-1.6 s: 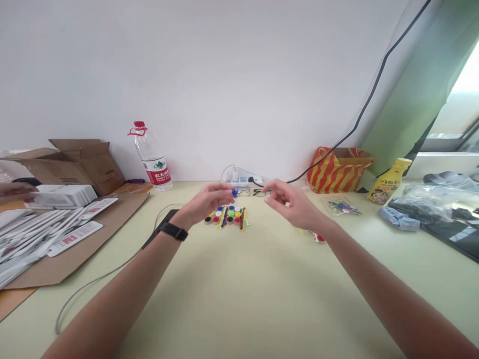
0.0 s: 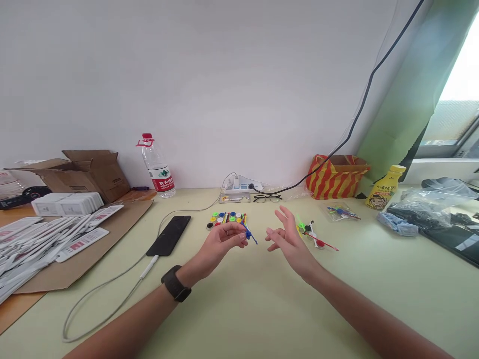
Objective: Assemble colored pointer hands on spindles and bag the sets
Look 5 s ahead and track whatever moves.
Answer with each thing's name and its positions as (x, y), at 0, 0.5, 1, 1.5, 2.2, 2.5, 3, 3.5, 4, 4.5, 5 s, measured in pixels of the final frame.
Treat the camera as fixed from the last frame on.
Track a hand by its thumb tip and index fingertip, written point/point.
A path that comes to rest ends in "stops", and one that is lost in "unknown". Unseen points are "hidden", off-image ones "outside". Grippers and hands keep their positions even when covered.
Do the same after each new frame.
blue pointer on spindle: (249, 234) (253, 240) (255, 243) (255, 242) (268, 236) (285, 230) (288, 222) stops
left hand: (248, 238)/(248, 235) (253, 243)/(253, 241) (255, 246)/(255, 243) (255, 246)/(254, 243) (253, 252)/(254, 248) (248, 258)/(254, 250) (243, 248)/(247, 230) (245, 248)/(247, 230) (252, 264)/(262, 243) (259, 276)/(270, 254) (257, 277)/(268, 255)
right hand: (268, 230)/(279, 206) (261, 243)/(264, 236) (269, 248)/(267, 230) (261, 243)/(265, 241) (271, 241)/(267, 234) (289, 234)/(285, 229) (265, 253)/(258, 246) (261, 249)/(259, 230) (265, 238)/(267, 223) (267, 213)/(267, 207) (280, 192)/(280, 192)

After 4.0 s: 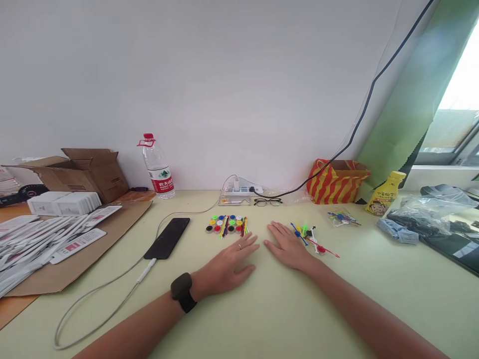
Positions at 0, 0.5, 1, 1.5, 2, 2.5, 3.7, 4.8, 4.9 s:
clear plastic bag: hidden hidden (287, 198) (289, 216) (267, 236) (260, 243) (262, 241) (264, 249) (262, 245)
left hand: (253, 270)/(264, 248) (260, 283)/(271, 259) (258, 284)/(270, 260) (253, 250)/(243, 222) (246, 237)/(247, 241) (253, 247)/(247, 256) (244, 232)/(240, 239) (243, 232)/(242, 235) (243, 232)/(243, 233)
right hand: (266, 243)/(268, 227) (268, 217)/(268, 211) (282, 196)/(281, 196) (288, 213)/(290, 212) (271, 236)/(270, 239) (271, 242)/(272, 248) (283, 226)/(282, 238) (277, 239)/(290, 247) (278, 236)/(279, 243)

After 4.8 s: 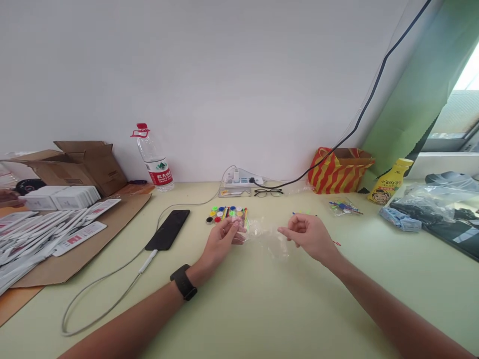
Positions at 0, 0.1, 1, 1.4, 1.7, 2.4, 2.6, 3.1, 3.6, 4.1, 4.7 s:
clear plastic bag: (264, 239) (262, 235) (272, 248) (270, 240) (275, 239) (277, 259) (268, 248) (259, 240) (257, 242) (259, 245) (259, 245)
yellow pointer on spindle: (300, 218) (300, 218) (300, 218) (300, 218) (300, 218) (300, 218) (300, 218) (299, 212) (299, 206) (298, 202) (278, 230)
left hand: (243, 223)/(242, 226) (242, 223)/(243, 224) (244, 225)/(265, 230) (247, 227)/(263, 235) (253, 236)/(267, 246) (263, 278)/(273, 233) (258, 271)/(266, 228) (260, 261)/(257, 226) (259, 263)/(254, 223) (261, 271)/(258, 227) (263, 269)/(262, 230)
right hand: (278, 230)/(291, 237) (279, 226)/(279, 233) (306, 223)/(254, 230) (306, 221)/(262, 217) (308, 221)/(260, 220) (284, 224)/(251, 250) (285, 216)/(260, 237) (296, 225)/(295, 223) (303, 222)/(303, 229) (310, 200)/(308, 200) (288, 221)/(287, 221)

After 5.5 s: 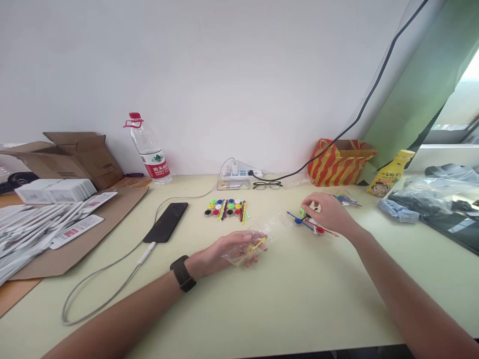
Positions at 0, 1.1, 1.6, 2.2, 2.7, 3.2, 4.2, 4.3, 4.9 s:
blue pointer on spindle: (298, 220) (291, 210) (281, 228) (272, 229) (271, 228) (257, 236) (244, 239) stops
clear plastic bag: (251, 246) (247, 245) (250, 245) (251, 245) (249, 246) (246, 246) (251, 234) (252, 237) (260, 243)
yellow pointer on spindle: (250, 250) (244, 248) (246, 251) (246, 251) (245, 250) (244, 249) (241, 243) (242, 246) (242, 255)
green pointer on spindle: (302, 213) hidden hidden hidden hidden hidden (306, 212) (305, 212) (289, 196)
left hand: (253, 237)/(268, 239) (246, 223)/(263, 240) (250, 226)/(266, 244) (250, 227)/(264, 244) (249, 227)/(265, 241) (249, 226)/(263, 241) (250, 226)/(251, 233) (253, 229)/(255, 233) (260, 243)/(262, 231)
right hand: (302, 206)/(304, 211) (296, 208)/(293, 214) (282, 223)/(282, 222) (277, 221)/(278, 219) (280, 217)/(280, 218) (279, 219)/(274, 231) (303, 213)/(301, 217) (306, 212)/(300, 216) (296, 188)/(291, 182)

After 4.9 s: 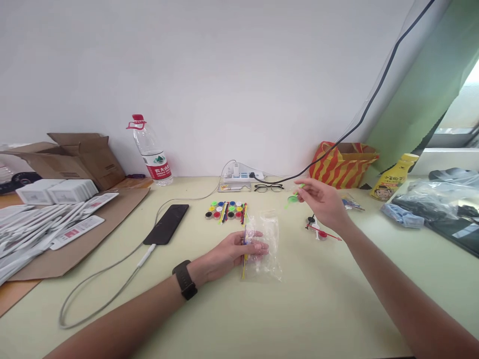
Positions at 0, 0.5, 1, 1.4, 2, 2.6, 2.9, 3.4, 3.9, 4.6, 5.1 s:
blue pointer on spindle: (245, 245) (247, 242) (251, 244) (250, 243) (248, 240) (252, 243) (253, 246) (252, 244) (254, 247) (256, 245) (252, 238)
green pointer on spindle: (293, 199) (263, 214) (272, 223) (272, 234) (268, 234) (269, 256) (270, 260) (268, 259) (269, 265) (269, 262) (268, 252)
left hand: (263, 247)/(264, 235) (265, 251)/(266, 236) (266, 253)/(267, 232) (265, 253)/(266, 230) (264, 249)/(263, 224) (266, 256)/(267, 237) (268, 258)/(269, 240) (267, 254)/(267, 239) (269, 257)/(272, 246) (268, 254)/(271, 246) (263, 243)/(265, 233)
right hand: (299, 191)/(294, 185) (264, 199)/(261, 197) (271, 206)/(267, 205) (278, 206)/(275, 206) (274, 221)/(275, 222) (276, 222)/(274, 225) (271, 238)/(268, 238) (278, 221)/(267, 217) (273, 230)/(275, 238) (285, 215)/(280, 220) (320, 208)/(314, 210)

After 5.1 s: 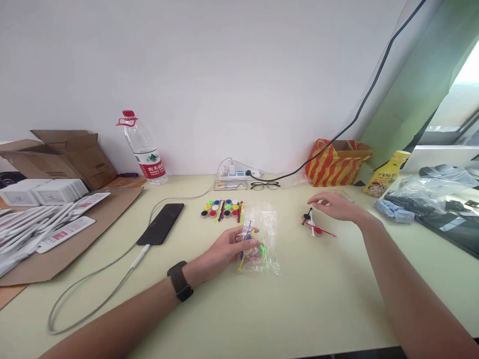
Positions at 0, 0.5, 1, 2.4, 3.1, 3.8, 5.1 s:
yellow pointer on spindle: (242, 256) (243, 257) (243, 261) (245, 262) (250, 257) stops
black pointer on spindle: (307, 216) (308, 213) (274, 200) (258, 236) stops
white pointer on spindle: (311, 223) (311, 223) hidden (308, 217) (279, 205) (273, 255) (274, 258)
red pointer on spindle: (317, 230) (317, 230) (317, 230) (317, 230) (317, 230) (317, 230) (302, 221)
left hand: (258, 242)/(260, 232) (259, 244)/(261, 234) (262, 251)/(264, 240) (261, 251)/(262, 240) (264, 264)/(264, 240) (262, 261)/(261, 238) (263, 263)/(263, 242)
right hand: (314, 205)/(309, 207) (300, 210)/(302, 213) (284, 195)/(286, 191) (301, 219)/(308, 221) (286, 199)/(285, 195) (309, 228)/(303, 229) (297, 223)/(297, 220)

